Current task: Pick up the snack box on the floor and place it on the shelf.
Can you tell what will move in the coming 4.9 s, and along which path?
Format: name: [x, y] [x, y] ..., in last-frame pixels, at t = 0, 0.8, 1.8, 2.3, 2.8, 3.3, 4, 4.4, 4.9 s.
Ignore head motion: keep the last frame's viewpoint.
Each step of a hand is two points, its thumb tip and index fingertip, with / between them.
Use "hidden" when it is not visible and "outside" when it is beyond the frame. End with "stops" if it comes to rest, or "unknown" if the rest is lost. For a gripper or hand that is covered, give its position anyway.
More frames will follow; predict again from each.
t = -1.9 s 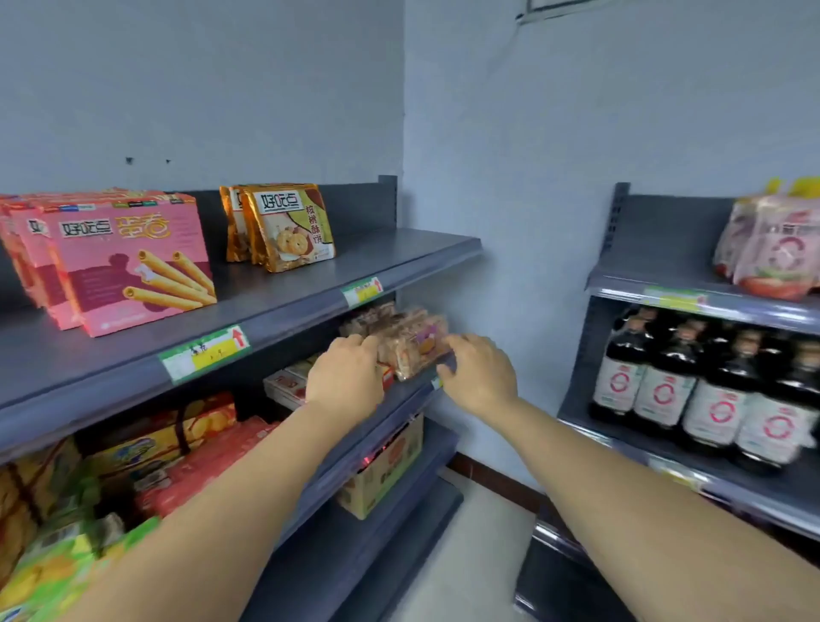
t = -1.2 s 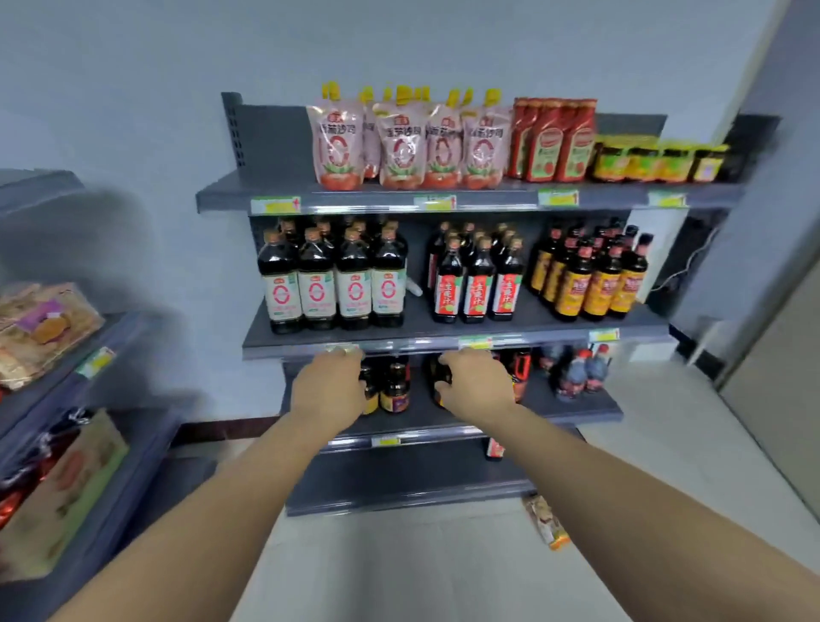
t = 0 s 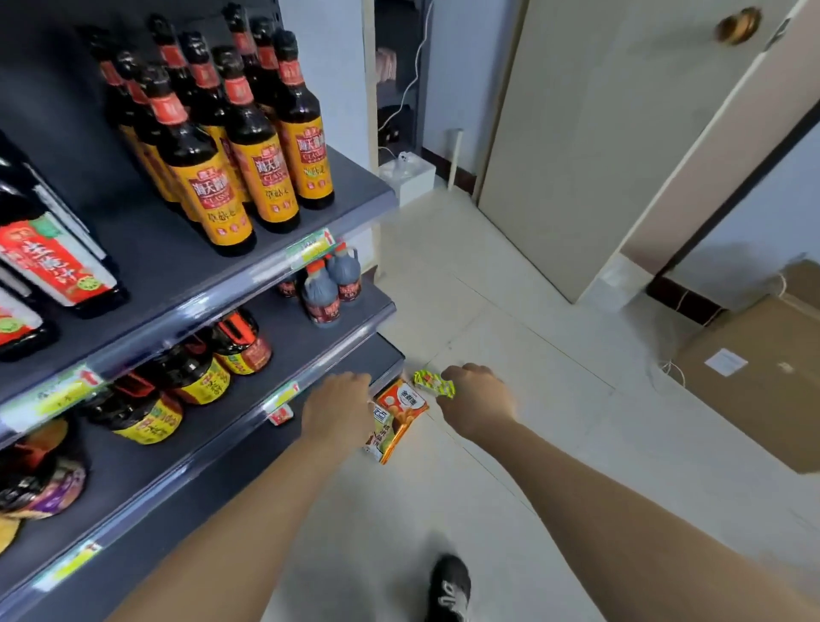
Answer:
red-orange ring biscuit bag: [401, 404] [401, 404] [415, 403] [430, 393] [413, 350] [300, 388] hidden hidden hidden
left hand: [372, 395]/[366, 376] [411, 382]/[406, 375] [407, 403]/[400, 388] [415, 390]/[412, 380] [396, 353]/[386, 343] [265, 418]/[257, 398] unknown
right hand: [443, 390]/[444, 374] [443, 382]/[446, 378] [422, 406]/[426, 405] [449, 394]/[451, 387] [439, 341]/[435, 334] [333, 351]/[319, 342] outside unknown

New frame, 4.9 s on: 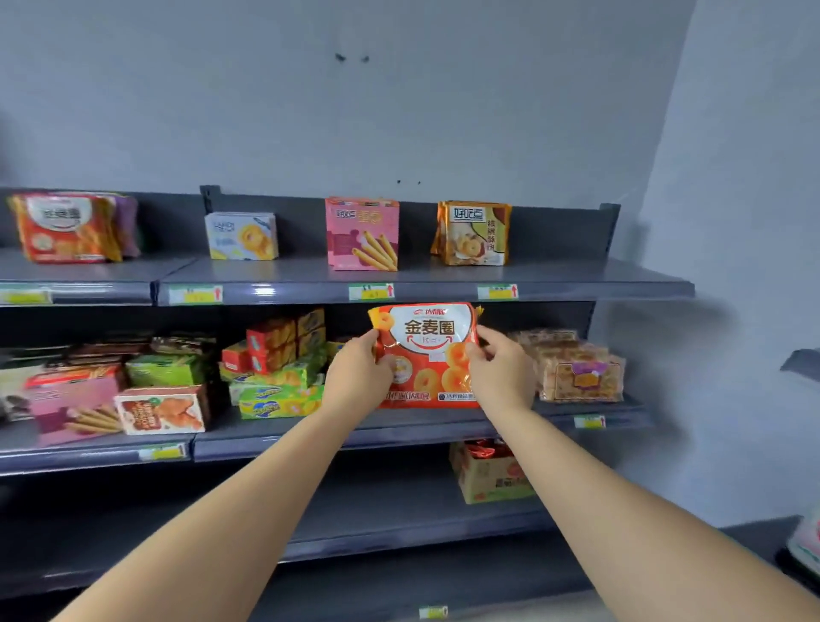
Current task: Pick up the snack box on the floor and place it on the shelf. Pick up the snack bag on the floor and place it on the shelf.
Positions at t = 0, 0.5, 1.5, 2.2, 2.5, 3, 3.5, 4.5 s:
red-orange ring biscuit bag: [427, 354] [239, 285] [55, 222] [29, 226] [12, 223] [5, 224] hidden hidden
left hand: [389, 349]/[373, 321] [212, 289]/[205, 265] [24, 226]/[10, 203] [25, 247]/[8, 218] [26, 237]/[5, 199] [150, 265]/[162, 242] [299, 372]/[317, 350] outside
right hand: [471, 334]/[477, 319] [291, 273]/[298, 262] [115, 228]/[113, 213] [99, 238]/[95, 232] [104, 240]/[108, 235] [193, 269]/[208, 260] [346, 402]/[372, 387] unknown

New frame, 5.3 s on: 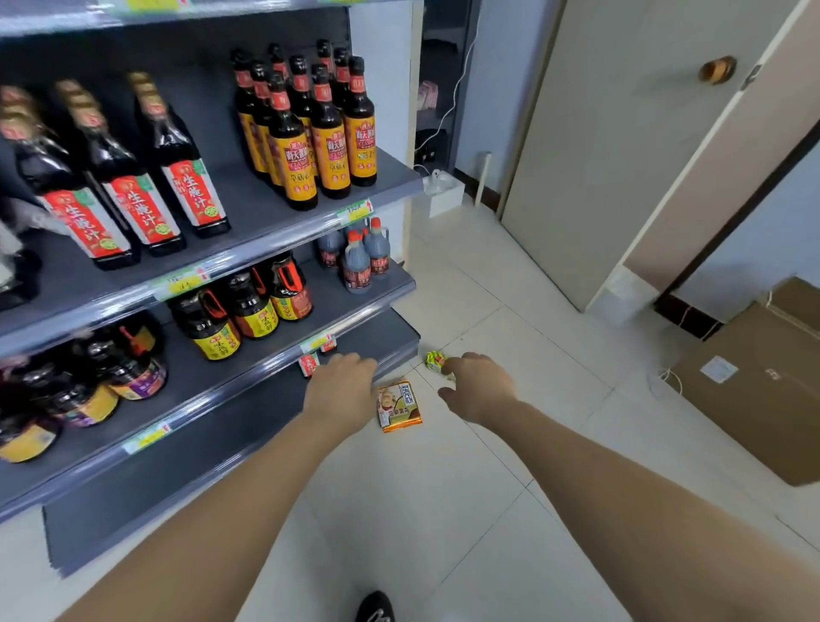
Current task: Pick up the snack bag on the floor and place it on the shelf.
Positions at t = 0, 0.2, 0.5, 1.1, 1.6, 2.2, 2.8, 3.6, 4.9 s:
gold walnut cookie bag: [397, 405] [397, 405] [397, 405] [397, 405] [397, 405] [402, 406] [410, 371] [324, 340] outside
left hand: [377, 383]/[372, 365] [387, 355]/[383, 345] [398, 337]/[396, 330] [398, 357]/[395, 355] [394, 391]/[393, 389] [388, 402]/[386, 394] [389, 369]/[388, 373] [289, 359]/[296, 361] unknown
right hand: [440, 385]/[444, 364] [443, 362]/[446, 348] [444, 349]/[447, 341] [435, 372]/[436, 370] [416, 413]/[418, 416] [407, 418]/[408, 418] [432, 369]/[434, 370] [350, 322]/[341, 323] outside

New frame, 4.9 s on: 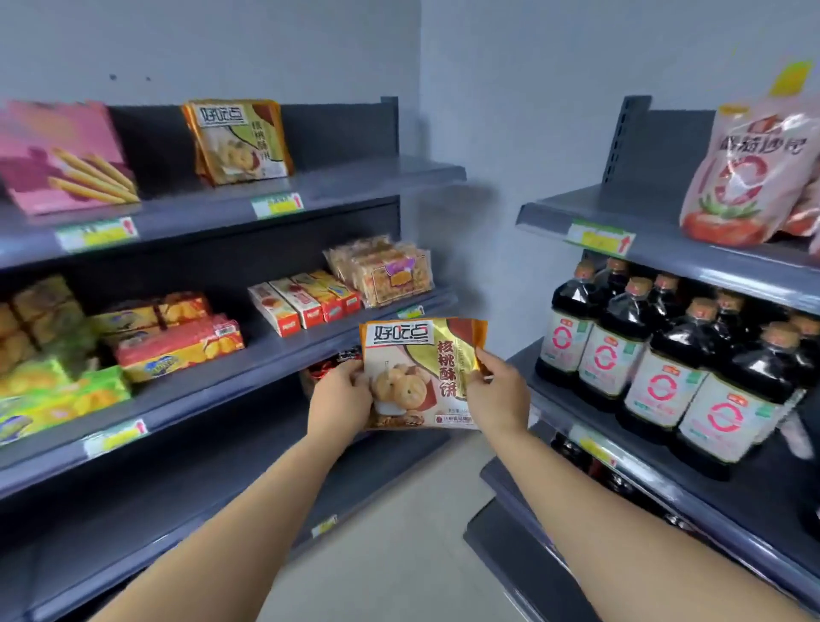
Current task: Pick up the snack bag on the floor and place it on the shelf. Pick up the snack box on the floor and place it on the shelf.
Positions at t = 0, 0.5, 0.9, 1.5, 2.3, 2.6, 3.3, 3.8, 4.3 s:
gold walnut cookie bag: [422, 373] [352, 237] [292, 151] [260, 137] [257, 138] [255, 134] [255, 134] hidden hidden
left hand: [358, 373]/[371, 365] [292, 242]/[291, 234] [236, 152]/[232, 144] [224, 143]/[220, 138] [234, 160]/[215, 137] [253, 151]/[246, 131] [425, 273]/[426, 268] [631, 486]/[636, 471] outside
right hand: [479, 373]/[471, 349] [406, 234]/[399, 212] [344, 148]/[340, 130] [296, 137]/[290, 126] [292, 151]/[294, 134] [305, 155]/[312, 138] [472, 290]/[485, 273] [745, 586]/[775, 564] outside

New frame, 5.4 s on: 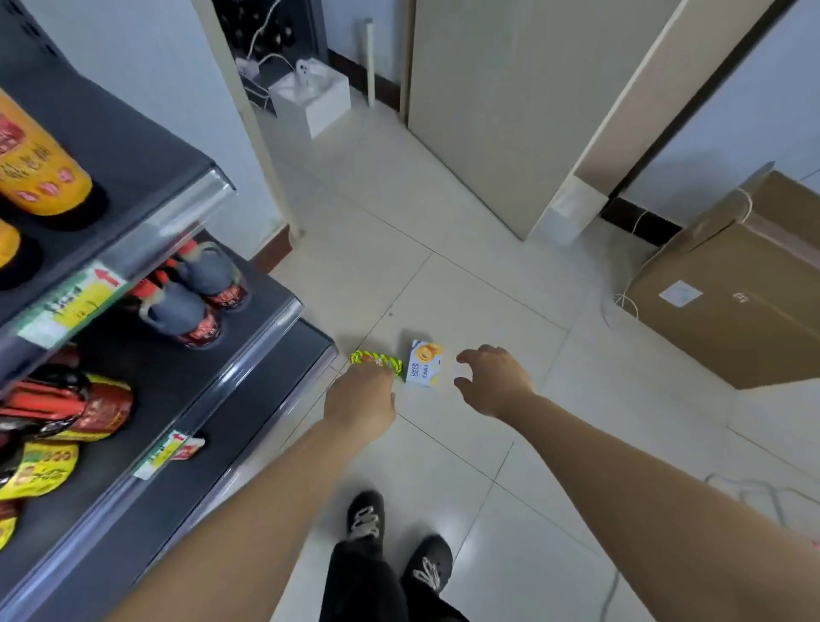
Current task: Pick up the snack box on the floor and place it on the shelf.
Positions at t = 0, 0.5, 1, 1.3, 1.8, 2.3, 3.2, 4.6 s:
pale blue Landy Castler cookie box: [424, 363] [424, 363] [424, 363] [424, 363] [423, 369] [389, 377] outside hidden
left hand: [389, 385]/[388, 373] [412, 348]/[407, 344] [419, 365]/[414, 368] [422, 385]/[416, 387] [434, 390]/[429, 384] [390, 402]/[382, 398] outside unknown
right hand: [459, 372]/[457, 351] [455, 331]/[454, 323] [449, 345]/[446, 340] [439, 355]/[437, 348] [435, 357]/[433, 350] [399, 352]/[399, 353] outside unknown

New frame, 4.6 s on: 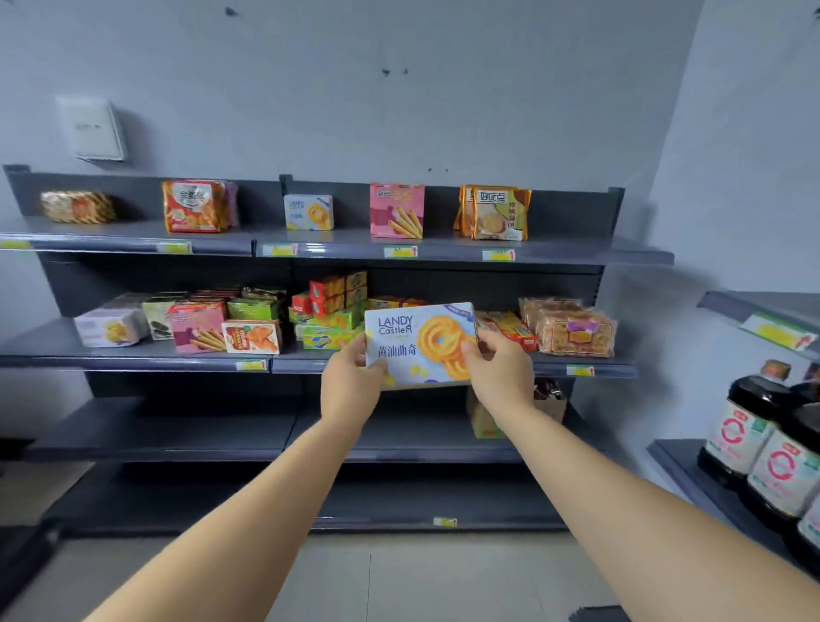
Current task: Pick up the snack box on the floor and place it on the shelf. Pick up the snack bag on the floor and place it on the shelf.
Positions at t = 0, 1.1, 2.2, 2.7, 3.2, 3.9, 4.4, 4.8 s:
pale blue Landy Castler cookie box: [422, 345] [309, 217] [290, 208] [286, 207] [286, 207] hidden hidden hidden
left hand: [381, 353]/[361, 328] [283, 221]/[279, 212] [276, 218]/[274, 212] [289, 207]/[282, 188] [365, 239]/[372, 233] [529, 429]/[549, 424] outside outside
right hand: [468, 337]/[467, 330] [339, 217]/[341, 218] [318, 220]/[318, 216] [318, 219]/[329, 210] [393, 250]/[405, 240] [572, 502]/[606, 503] outside unknown

